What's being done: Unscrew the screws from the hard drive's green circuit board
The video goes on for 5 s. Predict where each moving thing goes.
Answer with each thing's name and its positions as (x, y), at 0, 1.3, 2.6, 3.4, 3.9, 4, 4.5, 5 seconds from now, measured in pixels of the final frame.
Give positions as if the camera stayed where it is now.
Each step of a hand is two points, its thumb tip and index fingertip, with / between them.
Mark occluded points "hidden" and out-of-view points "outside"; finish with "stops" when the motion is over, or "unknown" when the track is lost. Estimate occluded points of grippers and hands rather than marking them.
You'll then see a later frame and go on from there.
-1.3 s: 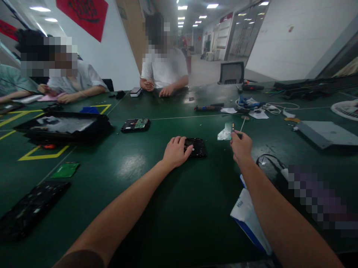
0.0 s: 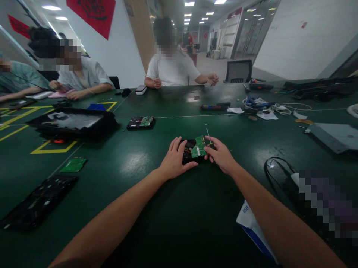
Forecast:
black hard drive: (191, 150) (188, 150) (192, 149) (195, 142) stops
green circuit board: (199, 148) (199, 145) (204, 156) (199, 150) stops
screwdriver with black and yellow handle: (211, 141) (226, 136) (226, 139) (231, 138) (222, 143) (222, 143) (227, 144) (233, 142)
left hand: (196, 162)/(188, 141) (209, 163)/(208, 151) (197, 170)/(205, 162) (188, 159)/(200, 152) (202, 162)/(205, 156) (204, 161)/(205, 154) (198, 160)/(200, 150) (197, 159)/(200, 150)
right hand: (204, 147)/(205, 136) (223, 137)/(221, 135) (222, 141)/(221, 140) (225, 139)/(224, 141) (218, 144)/(220, 146) (219, 144)/(220, 145) (223, 147)/(225, 147) (231, 144)/(230, 144)

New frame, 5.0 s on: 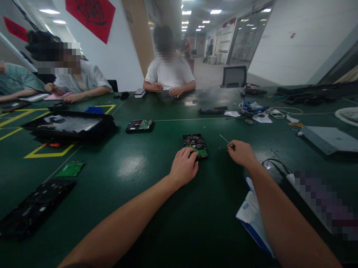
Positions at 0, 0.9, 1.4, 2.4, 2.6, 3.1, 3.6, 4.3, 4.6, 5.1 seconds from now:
screwdriver with black and yellow handle: (230, 144) (225, 146) (224, 147) (229, 144) (232, 139) (216, 135) (214, 143) (214, 146) (212, 148) (213, 145)
left hand: (197, 161)/(199, 153) (196, 161)/(199, 153) (197, 161)/(199, 153) (197, 161)/(199, 153) (197, 161)/(199, 153) (196, 158)/(195, 150) (192, 160)/(190, 148) stops
right hand: (229, 147)/(228, 147) (223, 147)/(220, 146) (222, 148)/(221, 149) (224, 146)/(224, 146) (226, 140)/(226, 142) (209, 139)/(211, 141) (208, 147)/(209, 148) (208, 151)/(207, 150) (206, 152)/(206, 152) (205, 150)/(205, 151)

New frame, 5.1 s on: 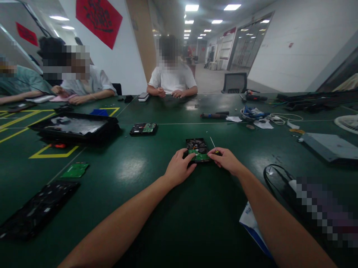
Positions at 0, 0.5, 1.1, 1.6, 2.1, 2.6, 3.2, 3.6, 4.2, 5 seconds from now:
screwdriver with black and yellow handle: (216, 150) (213, 140) (215, 127) (221, 136) (218, 138) (219, 140) (220, 139) (218, 141) (213, 138) (214, 141)
left hand: (194, 164)/(195, 154) (195, 164)/(196, 154) (199, 162)/(200, 156) (198, 162)/(201, 156) (198, 163)/(202, 156) (198, 162)/(201, 158) (199, 162)/(200, 157) (198, 162)/(200, 157) (199, 162)/(200, 157) (194, 157)/(195, 154)
right hand: (208, 155)/(208, 155) (214, 150)/(209, 142) (216, 129)/(213, 126) (218, 140)/(216, 137) (217, 141)/(214, 139) (218, 140)/(216, 139) (218, 140)/(217, 140) (218, 143)/(216, 142) (207, 138)/(211, 137) (210, 131)/(206, 138)

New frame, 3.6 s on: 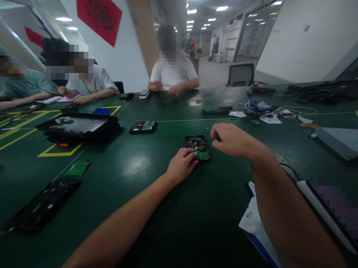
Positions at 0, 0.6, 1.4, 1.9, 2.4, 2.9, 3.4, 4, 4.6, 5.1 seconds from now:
screwdriver with black and yellow handle: (216, 138) (211, 136) (211, 139) (214, 140) (213, 140) (210, 140) (209, 138) (214, 137) (213, 139) (212, 136)
left hand: (197, 161)/(198, 155) (197, 161)/(199, 155) (191, 155)/(193, 152) (187, 153)/(190, 149) (183, 153)/(187, 150) (185, 149)/(185, 153) (188, 151)/(188, 152) (189, 154)/(190, 152) stops
right hand: (217, 141)/(214, 139) (205, 135)/(209, 135) (206, 128)/(202, 136) (206, 129)/(208, 136) (208, 132)/(210, 136) (208, 132)/(206, 135) (207, 130)/(202, 134) (209, 127)/(206, 133) (207, 133)/(211, 132) (211, 130)/(207, 131)

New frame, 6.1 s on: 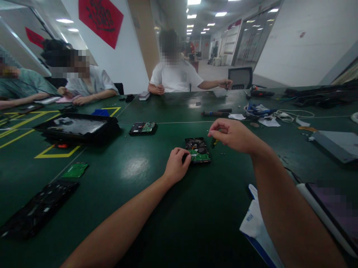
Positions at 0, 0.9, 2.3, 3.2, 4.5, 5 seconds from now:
left hand: (189, 155)/(190, 154) (189, 156)/(190, 154) (189, 156)/(190, 154) (189, 156)/(190, 154) (190, 157)/(191, 154) (197, 164)/(193, 153)
right hand: (210, 133)/(211, 134) (210, 130)/(207, 133) (212, 137)/(211, 139) (215, 140)/(213, 139) stops

